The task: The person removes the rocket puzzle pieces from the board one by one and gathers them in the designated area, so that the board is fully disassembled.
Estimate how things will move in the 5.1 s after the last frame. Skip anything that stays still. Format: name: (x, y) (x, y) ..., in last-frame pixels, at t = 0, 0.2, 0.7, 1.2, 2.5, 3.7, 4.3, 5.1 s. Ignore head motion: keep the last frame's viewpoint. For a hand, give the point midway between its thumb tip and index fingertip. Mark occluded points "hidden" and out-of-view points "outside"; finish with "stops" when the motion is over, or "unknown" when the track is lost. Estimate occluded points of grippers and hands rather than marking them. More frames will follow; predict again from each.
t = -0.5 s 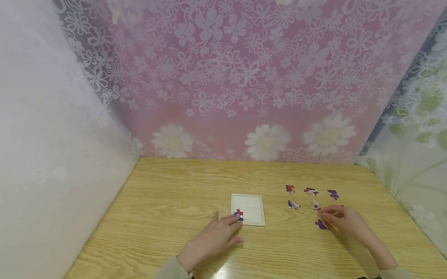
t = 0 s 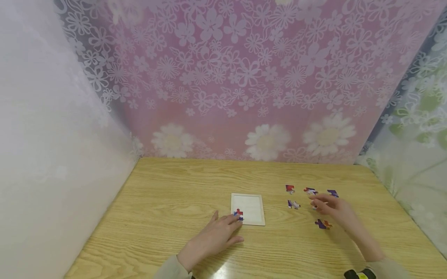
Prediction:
blue and red puzzle piece: (239, 215) (239, 215) (239, 215) (239, 215) (238, 215) (259, 208) (292, 212) (297, 223)
right hand: (316, 198) (307, 195) (278, 193) (254, 197) (241, 207) (264, 201) (296, 205) (297, 218)

